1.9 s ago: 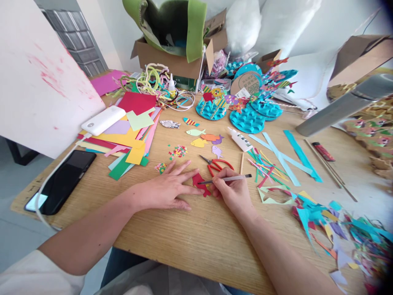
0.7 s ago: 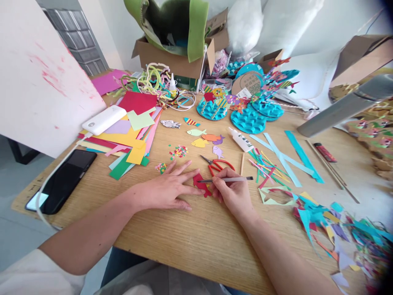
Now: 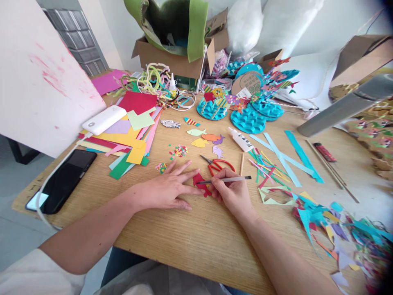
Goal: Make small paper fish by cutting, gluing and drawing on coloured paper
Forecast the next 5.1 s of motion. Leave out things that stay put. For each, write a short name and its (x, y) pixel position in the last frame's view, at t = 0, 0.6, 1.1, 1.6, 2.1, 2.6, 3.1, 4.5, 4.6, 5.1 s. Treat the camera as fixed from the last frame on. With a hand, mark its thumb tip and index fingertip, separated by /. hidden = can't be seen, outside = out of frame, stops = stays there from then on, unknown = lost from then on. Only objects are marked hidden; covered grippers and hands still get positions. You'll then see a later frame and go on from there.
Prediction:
right hand: (208, 177)/(215, 182) (214, 172)/(219, 177) (213, 172)/(219, 176) (214, 171)/(219, 176) (215, 172)/(218, 176) (214, 172)/(218, 176) (214, 174)/(219, 178) (213, 174)/(220, 180) stops

